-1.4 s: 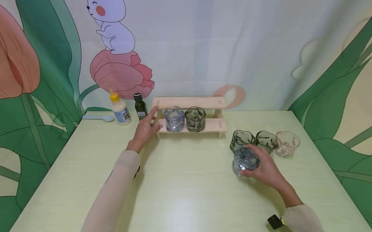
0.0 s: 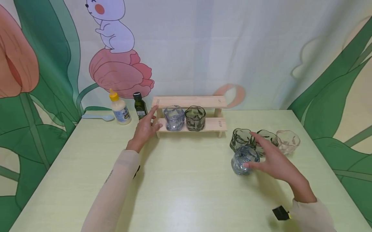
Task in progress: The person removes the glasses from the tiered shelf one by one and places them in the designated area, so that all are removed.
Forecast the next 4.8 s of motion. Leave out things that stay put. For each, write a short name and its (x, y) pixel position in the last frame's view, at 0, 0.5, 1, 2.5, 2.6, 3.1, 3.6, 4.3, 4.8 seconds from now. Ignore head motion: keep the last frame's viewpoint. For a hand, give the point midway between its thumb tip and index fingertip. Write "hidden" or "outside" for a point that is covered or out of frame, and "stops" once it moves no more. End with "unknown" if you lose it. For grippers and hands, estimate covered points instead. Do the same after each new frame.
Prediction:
dark green glass cup: (195, 119) (195, 119) (195, 119) (195, 119) (195, 119) (197, 119) (202, 120) (213, 121) (228, 124)
right hand: (242, 145) (222, 124) (200, 116) (190, 116) (190, 116) (192, 116) (196, 116) (207, 116) (220, 119)

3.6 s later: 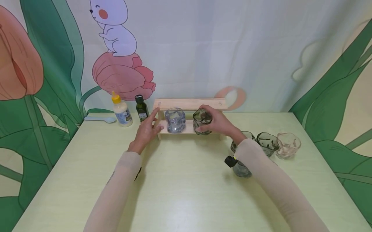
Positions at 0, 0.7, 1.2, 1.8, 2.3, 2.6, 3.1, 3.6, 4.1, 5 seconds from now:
dark green glass cup: (203, 122) (214, 123) (229, 126) (249, 133) (267, 142) (275, 148) (279, 158) (272, 163) (270, 165) (269, 164)
right hand: (197, 118) (208, 118) (221, 121) (240, 128) (255, 135) (263, 140) (267, 148) (261, 154) (260, 156) (260, 157)

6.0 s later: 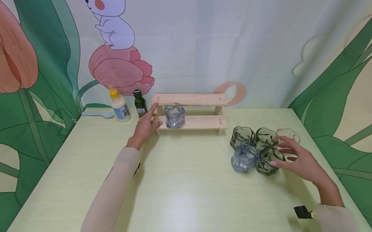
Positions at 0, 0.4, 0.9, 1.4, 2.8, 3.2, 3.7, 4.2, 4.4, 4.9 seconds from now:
blue glass cup: (174, 115) (174, 115) (174, 115) (174, 115) (174, 116) (174, 116) (179, 119) (191, 118) (200, 117) (219, 119)
right hand: (267, 145) (256, 127) (217, 115) (192, 115) (171, 112) (172, 113) (176, 115) (188, 114) (195, 113) (213, 115)

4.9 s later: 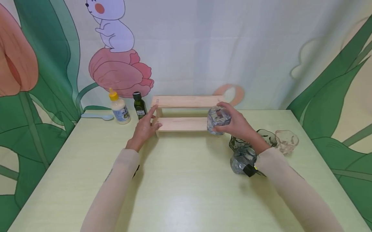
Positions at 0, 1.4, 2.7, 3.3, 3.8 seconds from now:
blue glass cup: (219, 121) (287, 137) (298, 161) (293, 160) (293, 160)
right hand: (212, 116) (277, 130) (285, 151) (280, 152) (280, 151)

